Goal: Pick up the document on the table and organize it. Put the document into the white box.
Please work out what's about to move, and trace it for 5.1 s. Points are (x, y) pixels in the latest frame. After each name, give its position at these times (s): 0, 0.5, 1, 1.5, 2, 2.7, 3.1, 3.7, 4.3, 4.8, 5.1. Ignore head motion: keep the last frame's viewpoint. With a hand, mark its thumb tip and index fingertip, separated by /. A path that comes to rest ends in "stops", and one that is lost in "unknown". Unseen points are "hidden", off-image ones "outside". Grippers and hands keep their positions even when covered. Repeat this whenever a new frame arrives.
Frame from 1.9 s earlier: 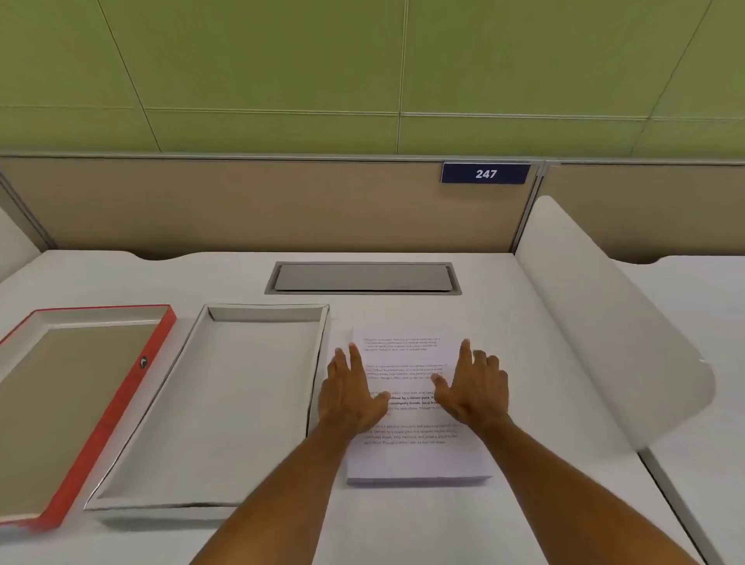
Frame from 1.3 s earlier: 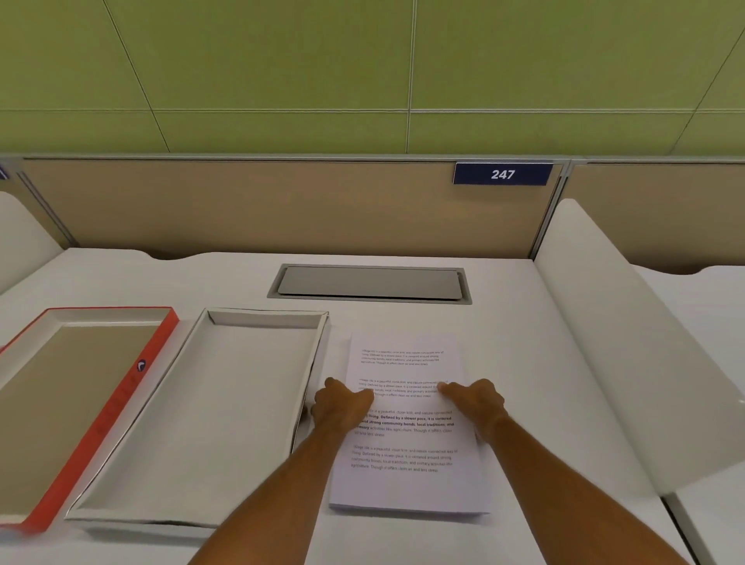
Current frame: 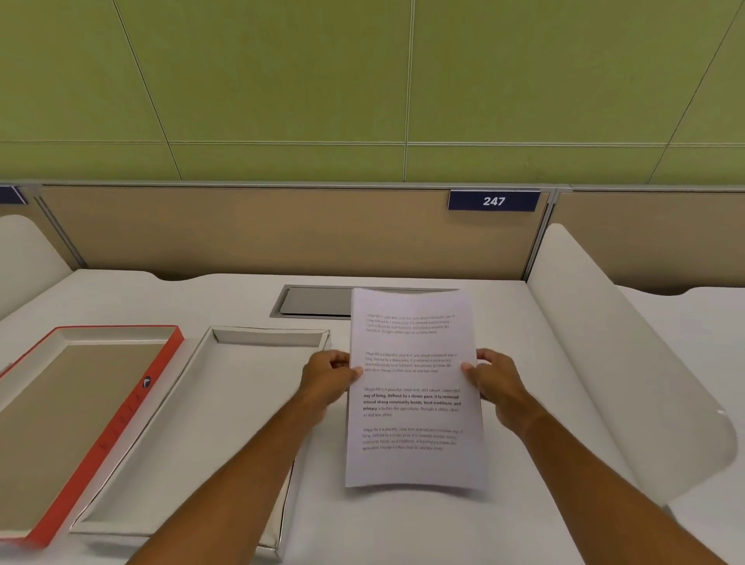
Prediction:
stack of printed paper: (413, 384) (418, 357) (419, 366) (419, 364) (416, 365) (415, 360) (375, 338) (248, 383) (235, 417) stops
left hand: (358, 368)/(356, 364) (357, 359)/(353, 349) (360, 279)/(358, 304) (359, 319)/(353, 327) (356, 343)/(349, 331) (348, 360)/(342, 349) (297, 334)/(296, 325) (186, 363)/(176, 360) (190, 390)/(176, 384) (200, 386)/(201, 386) (208, 374)/(201, 387)
right hand: (466, 362)/(461, 358) (472, 359)/(470, 346) (489, 281)/(479, 313) (477, 335)/(469, 319) (470, 355)/(472, 338) (471, 368)/(471, 362) (437, 330)/(432, 324) (297, 365)/(302, 371) (278, 394)/(280, 398) (269, 406)/(276, 404) (261, 405)/(265, 410)

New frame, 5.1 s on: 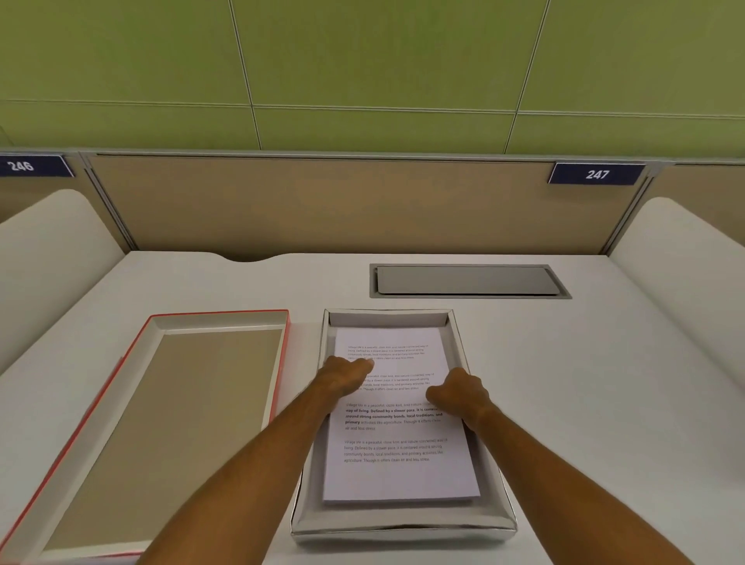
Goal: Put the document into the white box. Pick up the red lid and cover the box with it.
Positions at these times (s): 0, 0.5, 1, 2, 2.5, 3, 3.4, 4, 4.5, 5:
red box lid: (180, 422) (180, 422) (180, 422) (180, 422) (180, 422) (180, 422) (189, 404) (244, 340) (348, 363) (403, 395)
left hand: (370, 360)/(353, 374) (377, 500)/(348, 401) (391, 489)/(348, 405) (370, 394)/(336, 360) (326, 431)/(282, 373) (272, 437)/(262, 429) (243, 404)/(247, 406) (76, 293)/(99, 305) (224, 356)/(241, 358) (315, 395)/(310, 405)
right hand: (430, 389)/(440, 394) (427, 504)/(442, 407) (429, 499)/(446, 406) (386, 392)/(420, 348) (337, 430)/(367, 356) (298, 422)/(339, 356) (284, 400)/(326, 344) (330, 373)/(310, 383) (434, 368)/(421, 375) (488, 385)/(479, 393)

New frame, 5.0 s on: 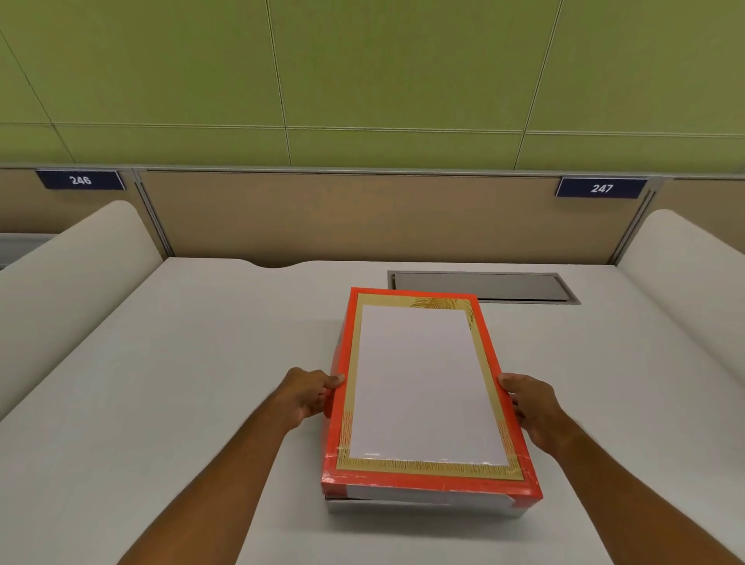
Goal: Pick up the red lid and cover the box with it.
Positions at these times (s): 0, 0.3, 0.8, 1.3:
red box lid: (421, 387) (418, 394) (419, 400) (417, 402)
left hand: (345, 380)/(339, 390) (342, 391)/(337, 400) (343, 369)/(337, 374) (342, 379)/(336, 380)
right hand: (502, 375)/(493, 383) (496, 379)/(488, 388) (488, 367)/(491, 375) (486, 377)/(489, 379)

